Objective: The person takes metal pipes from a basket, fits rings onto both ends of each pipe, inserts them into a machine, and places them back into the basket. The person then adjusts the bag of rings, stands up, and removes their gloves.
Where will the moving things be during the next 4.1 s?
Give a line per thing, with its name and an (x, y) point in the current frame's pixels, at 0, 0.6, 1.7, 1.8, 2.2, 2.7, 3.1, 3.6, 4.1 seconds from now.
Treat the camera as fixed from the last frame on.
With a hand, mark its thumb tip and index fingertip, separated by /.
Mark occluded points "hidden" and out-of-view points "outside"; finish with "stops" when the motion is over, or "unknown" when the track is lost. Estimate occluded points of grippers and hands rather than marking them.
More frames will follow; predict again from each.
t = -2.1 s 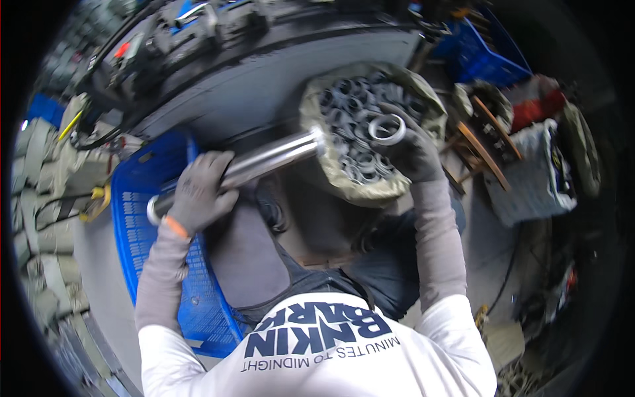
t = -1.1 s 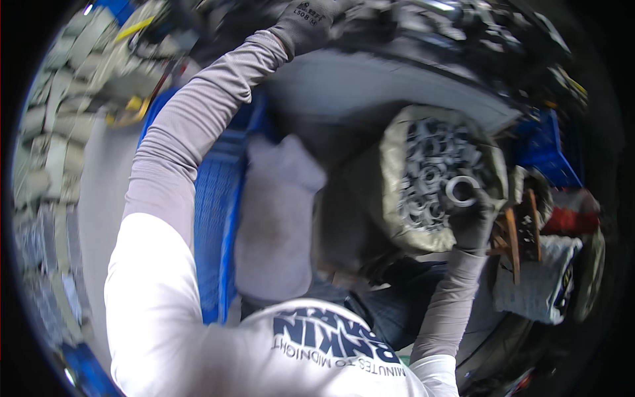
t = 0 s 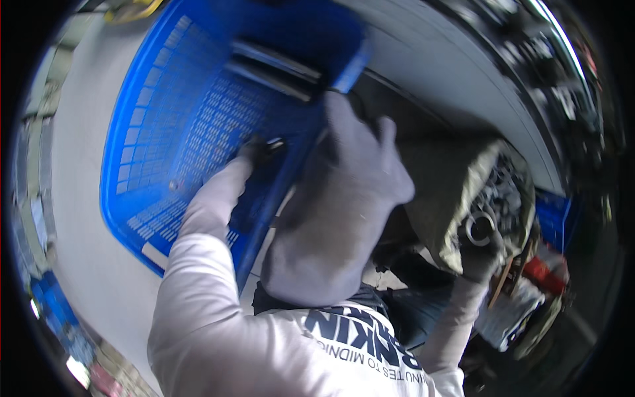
shiny metal pipe: (264, 149) (393, 234) (470, 200) (528, 226) (427, 233) (422, 225) (431, 238) (420, 230) (414, 217)
light gray plastic ring: (480, 229) (463, 249) (472, 227) (489, 246) (361, 271) (332, 249) (329, 241) (323, 230) (313, 258)
light gray plastic ring: hidden hidden hidden hidden hidden (492, 233) (489, 262) (476, 253) (498, 257)
left hand: (266, 155)/(259, 147) (414, 254)/(448, 226) (460, 222)/(497, 179) (552, 225)/(574, 162) (411, 243)/(448, 219) (411, 233)/(444, 212) (410, 238)/(443, 216) (408, 234)/(438, 214) (402, 229)/(436, 201)
right hand: (496, 231)/(483, 206) (472, 241)/(468, 224) (464, 223)/(490, 207) (488, 204)/(488, 192) (438, 181)/(447, 177) (490, 245)/(499, 220) (489, 252)/(491, 233) (482, 236)/(483, 224) (470, 203)/(467, 199)

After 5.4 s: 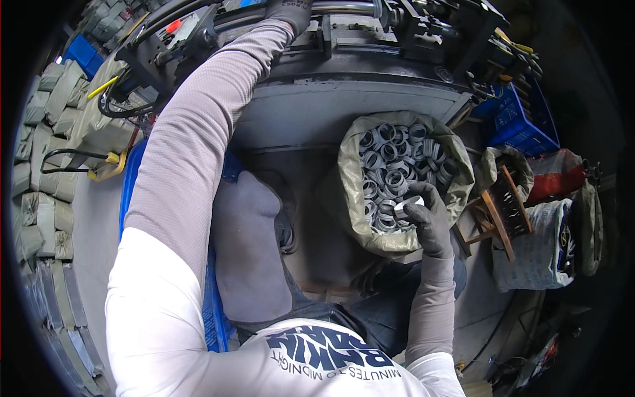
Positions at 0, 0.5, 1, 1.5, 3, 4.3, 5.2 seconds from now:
shiny metal pipe: hidden hidden (210, 181) (207, 230) (272, 231) (272, 218) (273, 224)
light gray plastic ring: (409, 207) (403, 196) (410, 204) (386, 211) (351, 226) (190, 258) (188, 257)
left hand: (299, 7)/outside (242, 124)/(250, 112) (218, 188)/(218, 179) (228, 218)/(229, 213) (303, 249)/(317, 210) (279, 237)/(281, 203) (279, 241)/(283, 206)
right hand: (407, 204)/(411, 188) (414, 187)/(404, 184) (400, 212)/(405, 186) (376, 223)/(379, 195) (352, 211)/(342, 203) (368, 185)/(370, 177) (376, 216)/(385, 190)

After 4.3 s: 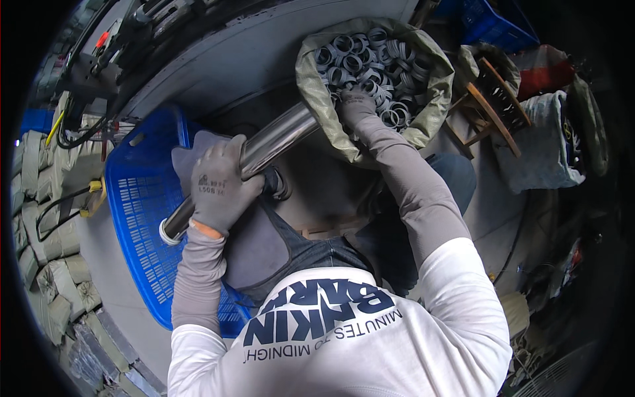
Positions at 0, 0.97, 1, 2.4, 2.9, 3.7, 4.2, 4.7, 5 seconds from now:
shiny metal pipe: (243, 162) (245, 168) (245, 167) (234, 163) (192, 16) outside outside hidden hidden
shiny metal pipe: hidden hidden hidden hidden hidden hidden (239, 265) (234, 241) (169, 179)
light gray plastic ring: (168, 232) (168, 232) (167, 232) (163, 234) (102, 94) hidden hidden hidden hidden
light gray plastic ring: hidden (343, 105) (342, 103) (304, 109) outside hidden hidden hidden hidden
light gray plastic ring: hidden hidden hidden hidden (377, 100) (386, 87) (402, 106) (358, 108) (331, 117)
left hand: (252, 178)/(241, 140) (252, 182)/(243, 143) (252, 181)/(244, 142) (239, 182)/(227, 145) (198, 22)/outside (187, 42)/(189, 20) (234, 259)/(231, 253) (229, 243)/(225, 241) (175, 195)/(159, 176)
right hand: (342, 103)/(342, 96) (345, 117)/(349, 89) (348, 114)/(347, 87) (365, 82)/(370, 72) (378, 112)/(383, 107) (381, 105)/(389, 97) (396, 97)/(395, 96) (348, 114)/(339, 90) (342, 88)/(306, 99)

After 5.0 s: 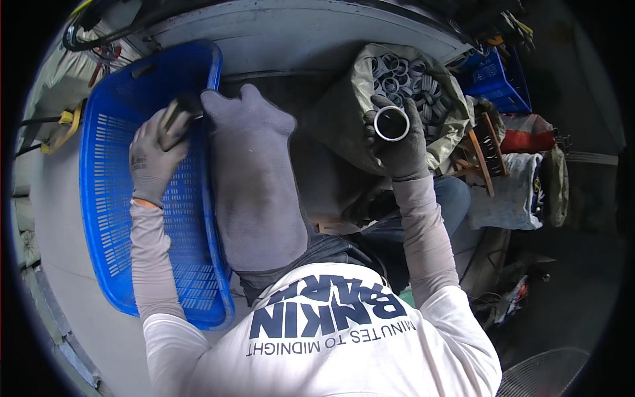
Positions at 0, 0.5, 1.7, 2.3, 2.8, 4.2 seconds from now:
shiny metal pipe: (173, 127) (287, 152) (309, 97) (346, 95) (306, 136) (318, 140)
light gray plastic ring: (391, 123) (385, 121) (407, 129) (196, 128) (186, 169) (194, 163)
light gray plastic ring: hidden hidden hidden hidden (385, 117) (391, 132)
left hand: (185, 146)/(175, 116) (319, 161)/(327, 124) (366, 165)/(368, 129) (335, 106)/(346, 60) (309, 149)/(318, 113) (322, 152)/(330, 126)
right hand: (409, 104)/(377, 100) (373, 128)/(378, 114) (399, 115)/(385, 109) (389, 141)/(396, 133) (393, 130)/(386, 116) (405, 116)/(385, 109)

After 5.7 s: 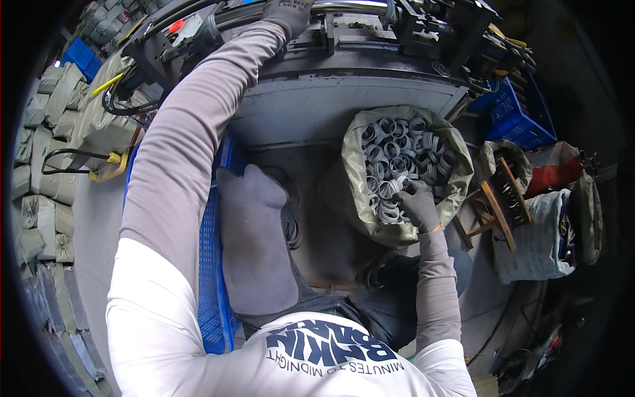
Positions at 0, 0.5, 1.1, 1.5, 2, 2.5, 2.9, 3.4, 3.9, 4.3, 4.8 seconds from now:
shiny metal pipe: (196, 191) (196, 191) (196, 191) (196, 191) (206, 193) (229, 245) (191, 202) (267, 227) (271, 226) (270, 229) (205, 122)
light gray plastic ring: (211, 27) (230, 32) hidden hidden hidden hidden hidden hidden hidden hidden hidden
light gray plastic ring: (399, 185) (399, 176) (395, 167) (404, 177) (403, 188) (357, 182) (351, 193) (346, 206) (345, 212) (343, 212) (305, 187)
left hand: (301, 13)/outside (320, 39)/(325, 13) (382, 193)/(385, 155) (207, 164)/(206, 156) (230, 191)/(229, 183) (243, 238)/(240, 237) (196, 214)/(191, 203) (290, 233)/(296, 204) (295, 233)/(303, 204) (306, 242)/(311, 209) (232, 146)/(220, 110)
right hand: (399, 194)/(405, 192) (396, 190)/(401, 189) (399, 168)/(399, 163) (405, 177)/(407, 166) (400, 181)/(402, 170) (379, 167)/(359, 172) (372, 180)/(342, 180) (346, 207)/(337, 192) (346, 195)/(334, 188) (342, 194)/(336, 187) (360, 173)/(373, 156)

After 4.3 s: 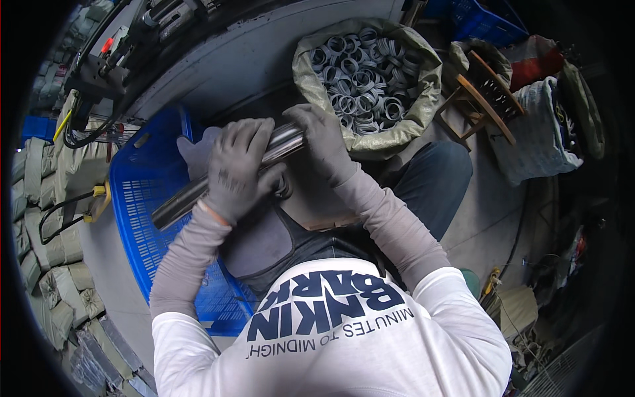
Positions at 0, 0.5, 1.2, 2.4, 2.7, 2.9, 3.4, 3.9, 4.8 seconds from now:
shiny metal pipe: (233, 174) (135, 94) (244, 149) (246, 153) (246, 153) (246, 152) (226, 158) (249, 153) outside
light gray plastic ring: (306, 132) (245, 113) (174, 214) (172, 211) (172, 211) (172, 209) (173, 204) (173, 198) (114, 42)
light gray plastic ring: hidden hidden (358, 81) (327, 106) (326, 107) (326, 105) (270, 127) (313, 118) outside
left hand: (273, 173)/(263, 135) (158, 102)/(140, 78) (250, 167)/(240, 131) (255, 171)/(247, 135) (255, 173)/(248, 136) (256, 170)/(249, 133) (223, 188)/(225, 149) (250, 172)/(249, 139) outside
right hand: (296, 113)/(290, 110) (316, 93)/(325, 74) (366, 81)/(357, 69) (311, 118)/(313, 93) (324, 98)/(312, 88) (323, 98)/(316, 86) (275, 179)/(277, 86) (291, 116)/(292, 96) (384, 68)/(381, 61)

